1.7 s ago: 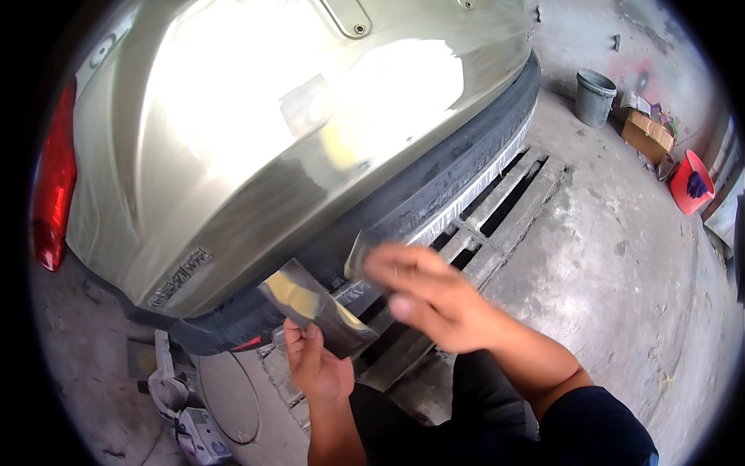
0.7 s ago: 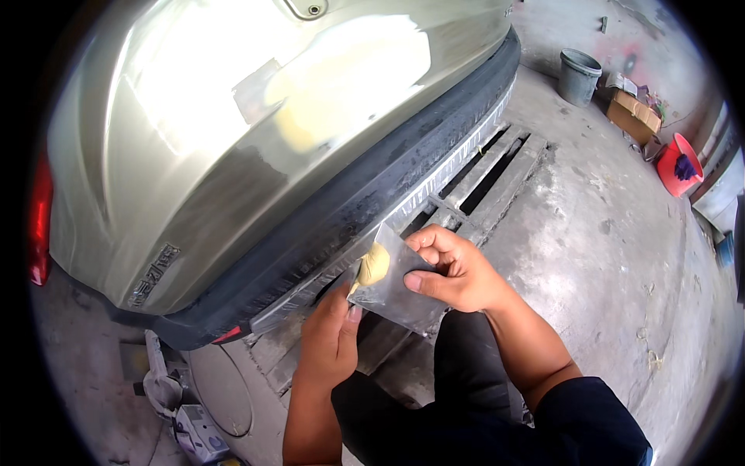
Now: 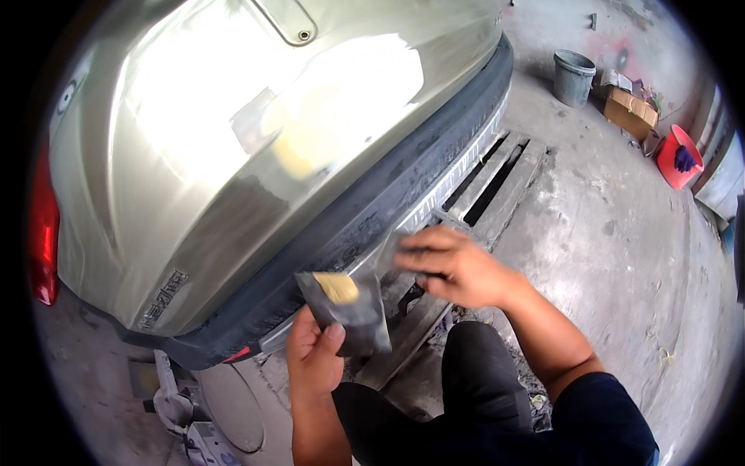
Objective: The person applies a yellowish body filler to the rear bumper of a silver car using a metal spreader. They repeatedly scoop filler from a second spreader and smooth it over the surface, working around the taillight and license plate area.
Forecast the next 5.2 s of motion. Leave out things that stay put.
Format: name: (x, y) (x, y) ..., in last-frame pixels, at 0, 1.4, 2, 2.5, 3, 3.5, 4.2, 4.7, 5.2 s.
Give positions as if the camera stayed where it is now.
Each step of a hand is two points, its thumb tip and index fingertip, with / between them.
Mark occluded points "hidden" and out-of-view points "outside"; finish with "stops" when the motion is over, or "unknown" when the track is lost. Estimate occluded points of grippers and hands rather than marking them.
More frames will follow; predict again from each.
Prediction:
metal spreader with yellow filler blob: (347, 310) (275, 268) (275, 270) (276, 269) (276, 265) (246, 281) (254, 281) (253, 279) (292, 285)
mostly clean metal spreader: (398, 259) (359, 129) (360, 143) (364, 155) (343, 289) (392, 108) (375, 127) (336, 196) (396, 252)
left hand: (339, 328)/(332, 293) (265, 281)/(258, 259) (266, 285)/(256, 257) (267, 285)/(257, 257) (284, 291)/(266, 261) (243, 292)/(227, 268) (248, 294)/(231, 268) (254, 292)/(240, 267) (290, 310)/(273, 283)
right hand: (430, 281)/(402, 258) (356, 160)/(345, 125) (360, 175)/(347, 137) (365, 188)/(354, 151) (363, 338)/(337, 311) (383, 133)/(394, 97) (354, 156)/(370, 116) (341, 239)/(334, 190) (400, 295)/(389, 263)

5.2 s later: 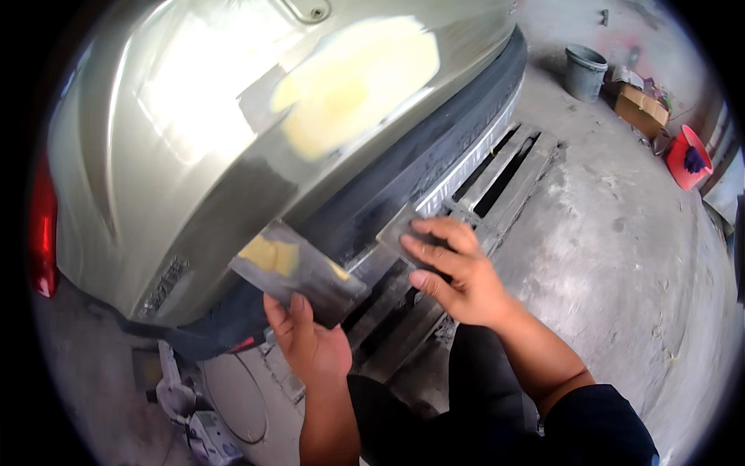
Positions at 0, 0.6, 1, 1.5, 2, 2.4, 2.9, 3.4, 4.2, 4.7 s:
metal spreader with yellow filler blob: (298, 273) (307, 289) (295, 294) (281, 274) (286, 284) (272, 289) (252, 297) (320, 326) (389, 314) (394, 309)
mostly clean metal spreader: (410, 238) (429, 256) (465, 269) (472, 266) (462, 217) (506, 179) (460, 62) (444, 49) (441, 49) (443, 73)
left hand: (295, 299)/(278, 270) (312, 322)/(291, 295) (289, 315)/(281, 296) (274, 296)/(272, 282) (277, 298)/(276, 284) (259, 306)/(254, 280) (247, 313)/(236, 288) (317, 339)/(299, 319) (387, 328)/(373, 313) (392, 322)/(380, 308)
right hand: (413, 284)/(402, 250) (430, 292)/(418, 263) (478, 269)/(462, 244) (482, 264)/(471, 238) (479, 223)/(468, 189) (508, 185)/(498, 156) (466, 90)/(461, 55) (446, 78)/(438, 45) (444, 77)/(436, 45) (444, 102)/(437, 69)

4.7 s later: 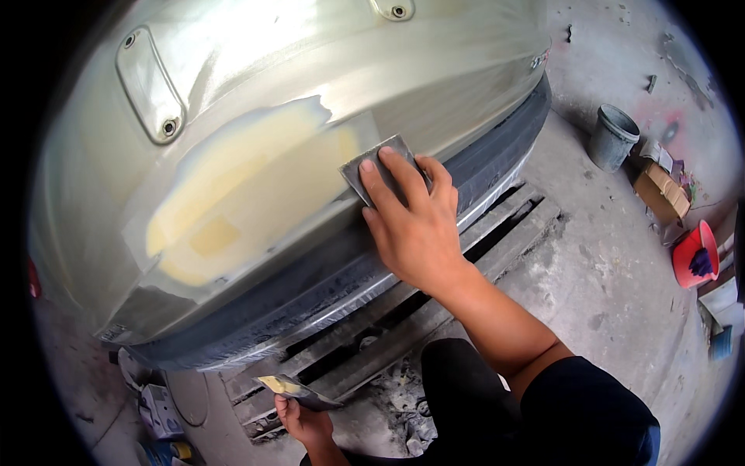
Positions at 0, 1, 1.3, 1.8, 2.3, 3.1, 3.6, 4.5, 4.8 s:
metal spreader with yellow filler blob: (297, 391) (302, 394) (306, 388) (304, 389) (306, 388) (298, 361) (306, 339) (276, 352) (256, 350)
mostly clean metal spreader: (381, 171) (376, 175) (387, 202) (373, 148) (371, 154) (403, 215) (396, 300) (418, 243) (389, 201)
left hand: (291, 403)/(284, 387) (297, 407)/(290, 390) (298, 401)/(290, 383) (298, 403)/(291, 385) (300, 401)/(292, 383) (300, 383)/(284, 363) (323, 368)/(284, 340) (287, 381)/(256, 353) (261, 374)/(239, 348)
right hand: (375, 212)/(368, 169) (376, 218)/(366, 173) (388, 237)/(375, 195) (369, 192)/(360, 146) (367, 200)/(358, 152) (405, 251)/(394, 207) (420, 338)/(400, 311) (426, 280)/(415, 244) (391, 241)/(375, 201)

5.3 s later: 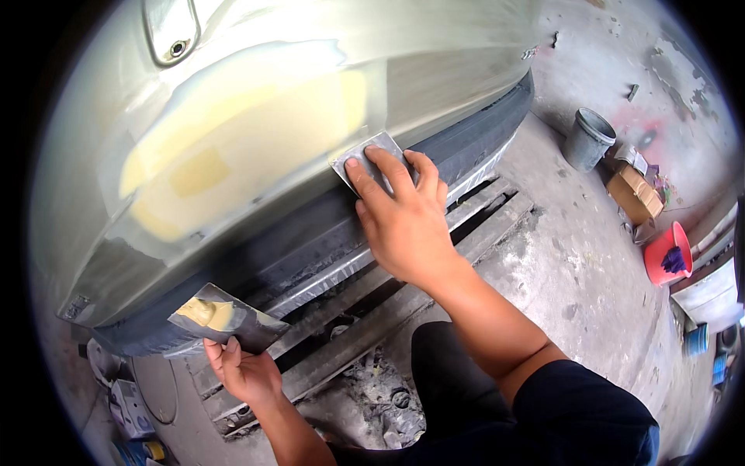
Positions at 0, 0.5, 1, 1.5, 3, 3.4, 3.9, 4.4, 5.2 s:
metal spreader with yellow filler blob: (228, 319) (231, 318) (238, 317) (222, 322) (185, 333) (181, 334) (182, 338) (175, 363) (158, 354)
mostly clean metal spreader: (372, 168) (373, 167) (374, 178) (293, 203) (238, 238) (238, 250) (236, 263) (236, 304) (236, 257)
left hand: (232, 346)/(213, 315) (232, 345)/(215, 314) (239, 344)/(221, 311) (227, 351)/(208, 318) (191, 360)/(170, 327) (186, 361)/(170, 329) (188, 366)/(169, 333) (180, 388)/(157, 352) (162, 381)/(144, 354)
right hand: (370, 206)/(353, 164) (374, 205)/(358, 160) (375, 223)/(362, 177) (301, 251)/(281, 207) (244, 278)/(223, 236) (244, 284)/(222, 243) (244, 301)/(220, 259) (266, 340)/(234, 307) (245, 293)/(225, 250)

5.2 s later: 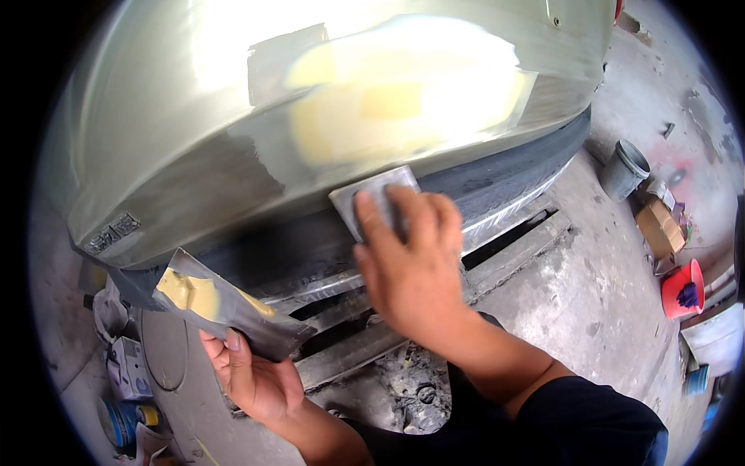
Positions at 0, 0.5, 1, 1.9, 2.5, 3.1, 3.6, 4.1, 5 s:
metal spreader with yellow filler blob: (229, 305) (238, 301) (253, 296) (296, 285) (361, 268) (305, 288) (310, 285) (315, 282) (323, 279)
mostly clean metal spreader: (376, 205) (388, 197) (418, 185) (456, 183) (451, 265) (470, 163) (458, 169) (486, 162) (473, 151)
left hand: (229, 338)/(206, 303) (236, 333)/(213, 297) (251, 327)/(226, 292) (300, 319)/(273, 283) (372, 308)/(330, 271) (319, 321)/(270, 289) unknown
right hand: (371, 245)/(369, 194) (381, 235)/(382, 185) (406, 224)/(408, 177) (451, 217)/(453, 173) (465, 297)/(450, 266) (461, 198)/(459, 158) (454, 209)/(451, 166) (476, 197)/(477, 156) (464, 192)/(466, 148)

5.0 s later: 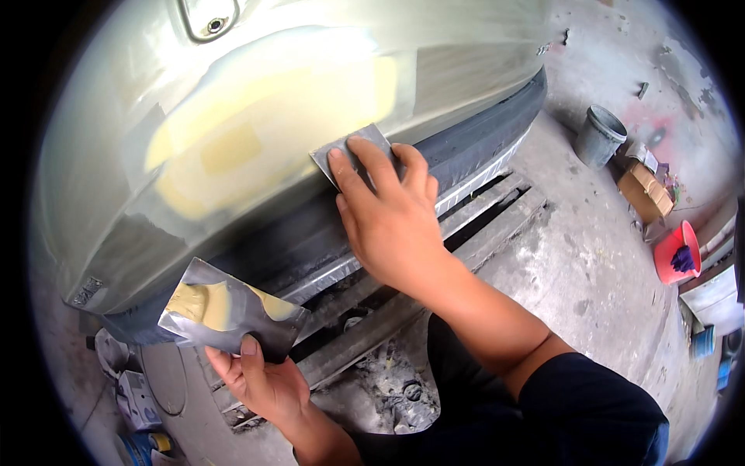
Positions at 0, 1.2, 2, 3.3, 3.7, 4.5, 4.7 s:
metal spreader with yellow filler blob: (233, 311) (231, 314) hidden (273, 305) (286, 297) (297, 297) (317, 304)
mostly clean metal spreader: (354, 161) (335, 194) (392, 139) (396, 129) (397, 153) (445, 283) (412, 317)
right hand: (355, 205)/(342, 161) (341, 233)/(329, 187) (392, 181)/(383, 137) (388, 165)/(386, 121) (397, 194)/(389, 154) (465, 294)/(437, 262) (424, 318)/(405, 288)

